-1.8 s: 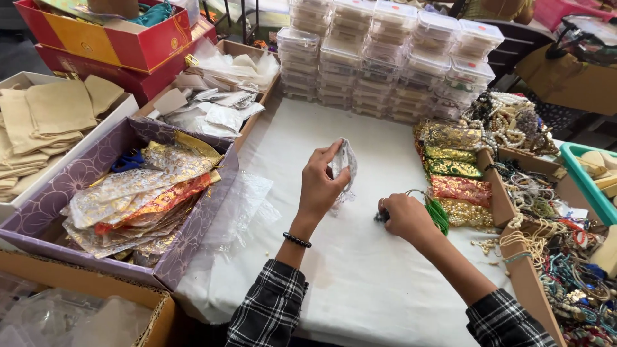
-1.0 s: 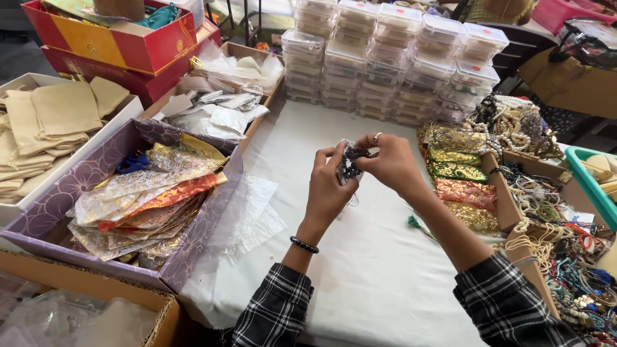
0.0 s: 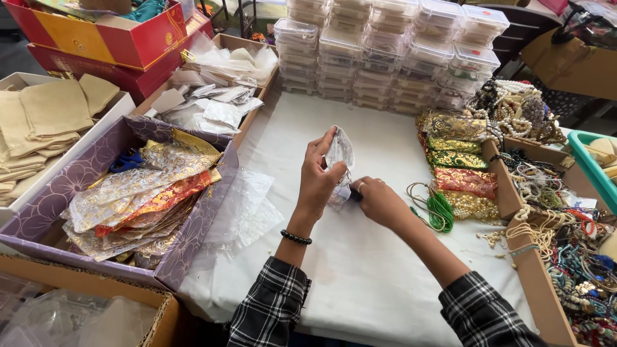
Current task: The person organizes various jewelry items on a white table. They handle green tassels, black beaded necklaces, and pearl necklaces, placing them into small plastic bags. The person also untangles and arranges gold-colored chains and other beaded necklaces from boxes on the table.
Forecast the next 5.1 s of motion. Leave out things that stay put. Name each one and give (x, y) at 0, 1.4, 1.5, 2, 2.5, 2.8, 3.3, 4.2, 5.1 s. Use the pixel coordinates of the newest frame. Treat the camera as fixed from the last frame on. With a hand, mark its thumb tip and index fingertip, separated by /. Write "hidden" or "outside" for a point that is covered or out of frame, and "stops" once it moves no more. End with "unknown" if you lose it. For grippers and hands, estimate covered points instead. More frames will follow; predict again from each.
white and silver sheer pouch: (340, 164) (336, 172) (334, 173) (333, 177) (357, 159) (381, 140) (378, 181) (370, 177) (371, 172)
dark grey beaded necklace: (356, 195) (337, 152) (338, 155) (333, 194) (354, 180) (373, 167) (365, 203) (368, 158) (372, 163)
green tassel cord: (436, 207) (436, 207) (436, 207) (436, 207) (436, 207) (436, 207) (436, 207) (453, 205) (417, 204)
left hand: (342, 166)/(335, 128) (339, 159)/(332, 134) (337, 156)/(330, 133) (331, 153)/(324, 127) (343, 152)/(329, 127) (378, 179)/(355, 145) (369, 167)/(374, 160) (373, 191)/(373, 181) (377, 183)/(374, 181)
right hand: (365, 200)/(353, 188) (344, 153)/(342, 137) (343, 156)/(338, 138) (342, 181)/(323, 146) (380, 122)/(375, 124) (407, 101)/(396, 94) (417, 154)/(411, 162) (434, 200)/(436, 180) (392, 194)/(378, 195)

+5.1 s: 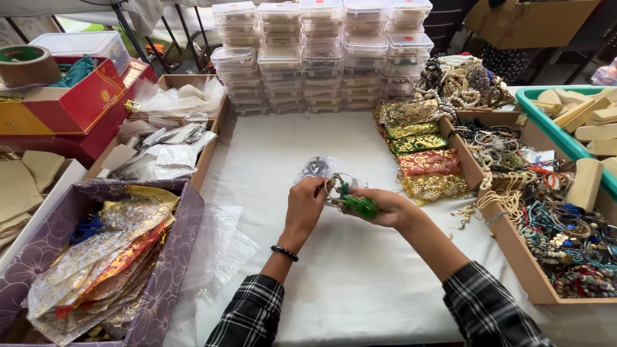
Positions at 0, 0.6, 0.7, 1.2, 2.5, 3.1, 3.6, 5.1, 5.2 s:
white and silver sheer pouch: (323, 175) (320, 174) (320, 171) (347, 178) (341, 173) (341, 172) (356, 183) (341, 192) (341, 193)
dark grey beaded necklace: (316, 167) (316, 167) (316, 167) (344, 197) (338, 199) (337, 196) (350, 224) hidden hidden
green tassel cord: (355, 201) (343, 185) (341, 187) (353, 155) (341, 183) (342, 183) (360, 209) (336, 176) (334, 174)
left hand: (331, 184)/(328, 183) (336, 183)/(335, 180) (337, 179)/(336, 177) (343, 145)/(344, 146) (341, 168)/(333, 141) (315, 159)/(313, 152) (341, 201)/(342, 164) (327, 217)/(330, 214) (327, 221)/(332, 211)
right hand: (351, 190)/(340, 193) (364, 149)/(330, 163) (355, 148)/(324, 173) (359, 136)/(352, 148) (363, 166)/(364, 163) (375, 173)/(369, 157) (368, 135)/(360, 124) (374, 212)/(366, 207) (375, 215)/(368, 209)

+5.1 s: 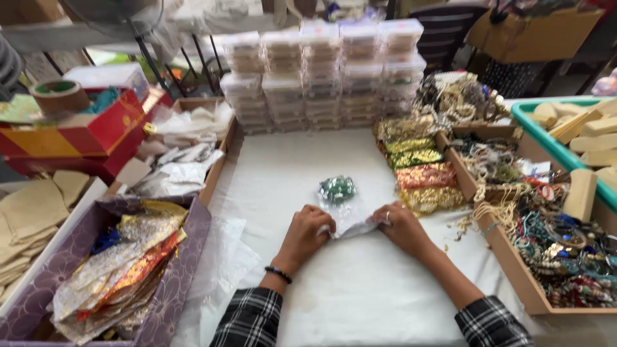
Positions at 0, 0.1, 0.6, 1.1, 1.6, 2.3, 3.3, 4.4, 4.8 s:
white and silver sheer pouch: (343, 206) (342, 207) (350, 217) (350, 216) (349, 216) (360, 229) (356, 232) (355, 229) (361, 232)
green tassel cord: (338, 190) (336, 189) (346, 206) (348, 208) (347, 208) (362, 238) (358, 238) (355, 228) hidden
left hand: (329, 230)/(331, 228) (329, 235)/(334, 225) (340, 227)/(337, 219) (337, 239)/(342, 230) (336, 239)/(334, 227) (336, 212)/(339, 213) (333, 221)/(332, 218) (350, 236)/(351, 223) (351, 223)/(362, 232)
right hand: (377, 226)/(368, 221) (377, 229)/(370, 223) (374, 224)/(371, 222) (374, 229)/(372, 223) (377, 231)/(370, 224) (390, 207)/(384, 207) (375, 215)/(375, 214) (374, 229)/(367, 206) (372, 228)/(366, 224)

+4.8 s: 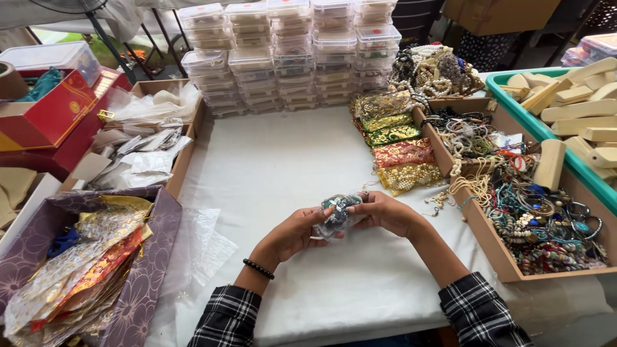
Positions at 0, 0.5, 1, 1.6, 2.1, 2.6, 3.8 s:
white and silver sheer pouch: (338, 214) (350, 185) (395, 130) (390, 122) stops
white bead necklace: hidden hidden hidden (459, 141) (478, 131) (429, 43) (322, 218)
left hand: (328, 206)/(341, 214) (328, 213)/(331, 206) (324, 211)/(335, 214) (311, 213)/(322, 214) (316, 213)/(326, 215) (304, 202)/(324, 212) (305, 206)/(325, 212)
right hand: (350, 209)/(345, 206) (359, 182)/(361, 176) (408, 117)/(425, 108) (469, 138)/(464, 127) (488, 104)/(491, 99) outside outside

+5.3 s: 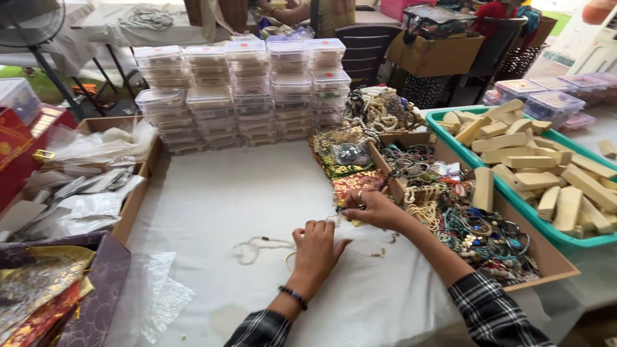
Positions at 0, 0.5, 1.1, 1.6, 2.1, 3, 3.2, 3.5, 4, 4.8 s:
cream pearl strand: (291, 258) (291, 277) (290, 299) stops
golden multi-strand bead necklace: (423, 209) (423, 209) (420, 210) (402, 199) (358, 201) (256, 225) stops
chunky cream bead string: hidden hidden hidden hidden (408, 193) (408, 192) (408, 192) (402, 190) (336, 231) (292, 213)
left hand: (344, 240)/(330, 226) (323, 216)/(327, 221) (285, 212)/(279, 202) (354, 233)/(338, 202) (277, 195)/(287, 193) (310, 221)/(274, 202) (315, 228)/(298, 206) (325, 226)/(322, 210) (343, 230)/(353, 227) (295, 209)/(294, 196)
right hand: (347, 217)/(348, 213) (369, 184)/(367, 183) (413, 184)/(424, 201) (393, 187)/(387, 184) (412, 182)/(427, 201) (388, 185)/(382, 176) (420, 194)/(425, 199) (411, 195)/(411, 193) (387, 193)/(376, 188) (437, 189)/(439, 186)

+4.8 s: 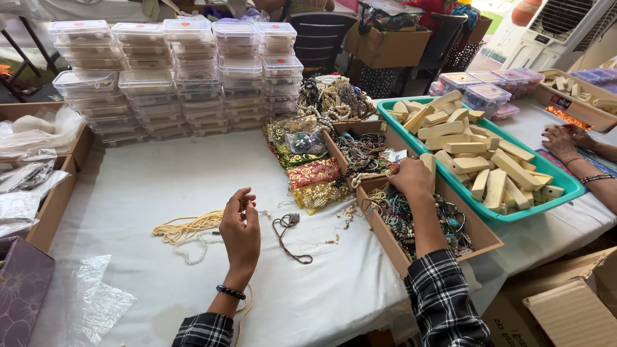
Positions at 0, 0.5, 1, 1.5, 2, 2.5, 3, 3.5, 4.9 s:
black bead necklace: hidden hidden (356, 172) (383, 159) (303, 184) (229, 222) (262, 228) (260, 228) (214, 224)
left hand: (250, 204)/(248, 190) (250, 204)/(249, 189) (251, 205)/(250, 189) (264, 208)/(262, 195) (303, 219)/(282, 188) (248, 204)/(247, 197) (284, 216)/(290, 211) (282, 213)/(285, 210) (287, 210)/(297, 205)
right hand: (390, 179)/(393, 177) (370, 170)/(370, 171) (348, 175)/(353, 165) (384, 146)/(386, 141) (356, 168)/(351, 153) (328, 221)/(326, 218) (340, 213)/(344, 211) (402, 192)/(415, 186) (332, 186)/(332, 184)

